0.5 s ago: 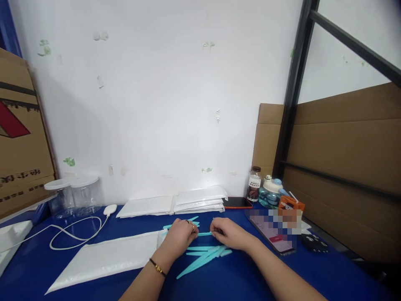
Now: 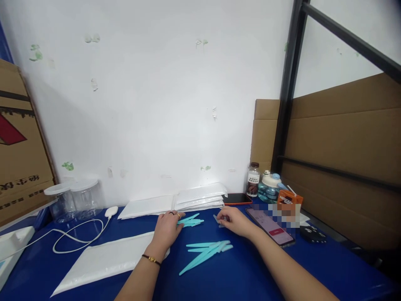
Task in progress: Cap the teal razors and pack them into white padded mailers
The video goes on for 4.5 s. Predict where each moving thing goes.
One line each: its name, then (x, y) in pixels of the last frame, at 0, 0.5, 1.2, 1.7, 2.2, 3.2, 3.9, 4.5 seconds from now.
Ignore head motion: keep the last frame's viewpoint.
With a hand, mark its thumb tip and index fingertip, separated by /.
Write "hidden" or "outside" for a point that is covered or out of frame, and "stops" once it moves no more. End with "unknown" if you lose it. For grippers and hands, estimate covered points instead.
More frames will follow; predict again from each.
teal razor: hidden hidden (210, 244) (205, 233) hidden hidden hidden hidden
teal razor: (199, 260) (199, 260) (199, 260) (199, 260) (199, 260) (208, 245) (190, 225) (194, 226)
left hand: (182, 223)/(185, 219) (203, 250)/(201, 249) (197, 238)/(198, 234) (194, 229)/(195, 235) (198, 237)/(196, 237) (199, 239)/(201, 233) (188, 226)/(189, 229) (190, 227)/(190, 230)
right hand: (221, 223)/(219, 224) (215, 247)/(215, 243) (230, 243)/(222, 239) (222, 234)/(220, 235) (222, 260)/(218, 248) (226, 252)/(223, 246) (233, 224)/(231, 226) (224, 230)/(221, 230)

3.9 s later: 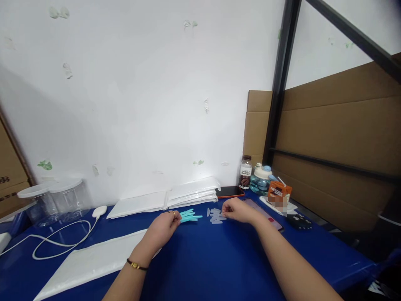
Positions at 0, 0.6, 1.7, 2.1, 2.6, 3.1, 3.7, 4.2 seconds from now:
teal razor: (182, 220) (186, 221) (196, 245) stops
teal razor: hidden hidden hidden (175, 217) (182, 213) (190, 217) (189, 233) (190, 236)
left hand: (180, 221)/(181, 225) (182, 222)/(182, 225) (178, 225)/(181, 220) (175, 219)/(176, 221) (184, 215)/(183, 222) (188, 221)/(190, 230) (181, 223)/(182, 220) (177, 217)/(176, 222)
right hand: (226, 216)/(224, 218) (216, 222)/(214, 223) (218, 216)/(214, 218) (216, 221)/(213, 221) (211, 208)/(209, 210) (206, 212)/(202, 213) (211, 222)/(209, 223) (223, 221)/(220, 221)

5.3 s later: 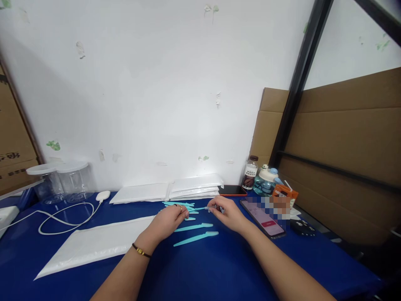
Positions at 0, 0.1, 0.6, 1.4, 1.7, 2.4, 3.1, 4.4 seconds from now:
teal razor: (191, 211) (194, 212) (195, 212) (192, 227) stops
teal razor: hidden hidden hidden hidden (184, 209) (189, 211) (197, 217) (196, 237)
left hand: (189, 212)/(187, 221) (190, 213)/(187, 222) (192, 214)/(189, 224) (179, 212)/(177, 219) (184, 210)/(182, 215) (186, 210)/(185, 215) (192, 214)/(191, 220) (183, 213)/(185, 212)
right hand: (211, 209)/(210, 210) (210, 210)/(208, 212) (208, 213)/(206, 214) (235, 216)/(235, 215) (224, 214)/(223, 214) (209, 213)/(207, 213) (206, 219)/(204, 219) (218, 221)/(214, 220)

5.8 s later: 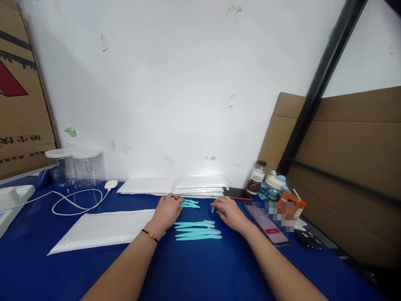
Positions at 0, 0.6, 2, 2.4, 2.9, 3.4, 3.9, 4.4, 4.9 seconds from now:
teal razor: hidden (185, 208) (202, 208) (204, 207) (197, 224) stops
teal razor: hidden hidden hidden hidden (184, 203) (187, 208) (195, 206) (197, 207) (196, 217)
left hand: (182, 206)/(185, 202) (182, 206)/(182, 209) (200, 210)/(200, 224) (197, 208)/(197, 213) (181, 208)/(185, 204) (182, 207)/(182, 207) (188, 207)/(188, 207) (190, 207)/(189, 208) (184, 209)/(187, 206)
right hand: (219, 209)/(211, 207) (218, 215)/(214, 215) (219, 202)/(219, 200) (216, 206)/(217, 207) (230, 215)/(227, 216) (217, 207)/(216, 209) (215, 204)/(212, 204) (213, 207)/(210, 207) (225, 205)/(223, 205)

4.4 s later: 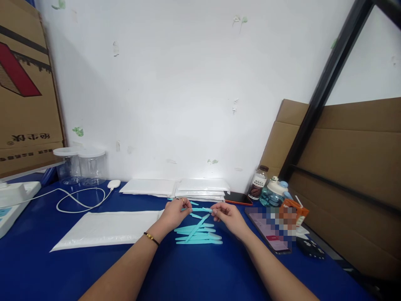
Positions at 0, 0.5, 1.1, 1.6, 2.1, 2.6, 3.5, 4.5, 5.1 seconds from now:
teal razor: (198, 210) (197, 220) (197, 220) (197, 220) (197, 220) hidden hidden hidden hidden
teal razor: (193, 215) (189, 213) (192, 210) (195, 208) (201, 210) (196, 220) hidden hidden hidden
teal razor: (189, 201) (189, 201) (189, 201) (189, 201) (189, 201) (189, 201) (185, 211) (200, 218) hidden
bunch of teal razors: hidden hidden hidden hidden hidden hidden hidden (202, 232) (202, 222)
left hand: (191, 210)/(190, 211) (185, 212)/(188, 208) (187, 209)/(187, 211) (190, 207)/(190, 209) (194, 209)/(191, 215) (194, 211)/(193, 217) (180, 211)/(181, 213) (204, 232)/(199, 211) (198, 232)/(200, 226)
right hand: (214, 210)/(211, 211) (226, 210)/(224, 209) (219, 212)/(217, 212) (215, 213)/(213, 216) (217, 211)/(212, 207) (216, 216)/(210, 213) (215, 212)/(216, 210) (211, 218)/(211, 216) (219, 204)/(214, 206)

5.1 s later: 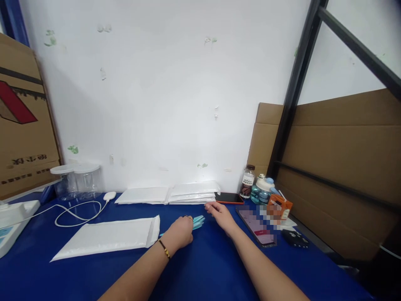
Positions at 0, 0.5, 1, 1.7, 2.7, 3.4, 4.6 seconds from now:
white padded mailer: (109, 237) (109, 237) (109, 237) (110, 240) (170, 219) (168, 228) (170, 235)
bunch of teal razors: (193, 224) (205, 214) (202, 241) (235, 231) (221, 191) (192, 181) hidden
left hand: (189, 234)/(192, 228) (208, 224)/(210, 214) (214, 249)/(209, 251) (129, 276)/(146, 215) (187, 226)/(185, 202) (188, 218)/(182, 197) (171, 217)/(185, 198)
right hand: (207, 206)/(204, 208) (202, 199)/(198, 192) (198, 233)/(196, 214) (225, 223)/(222, 221) (214, 179)/(208, 192) (182, 174)/(183, 186) (189, 218)/(183, 203)

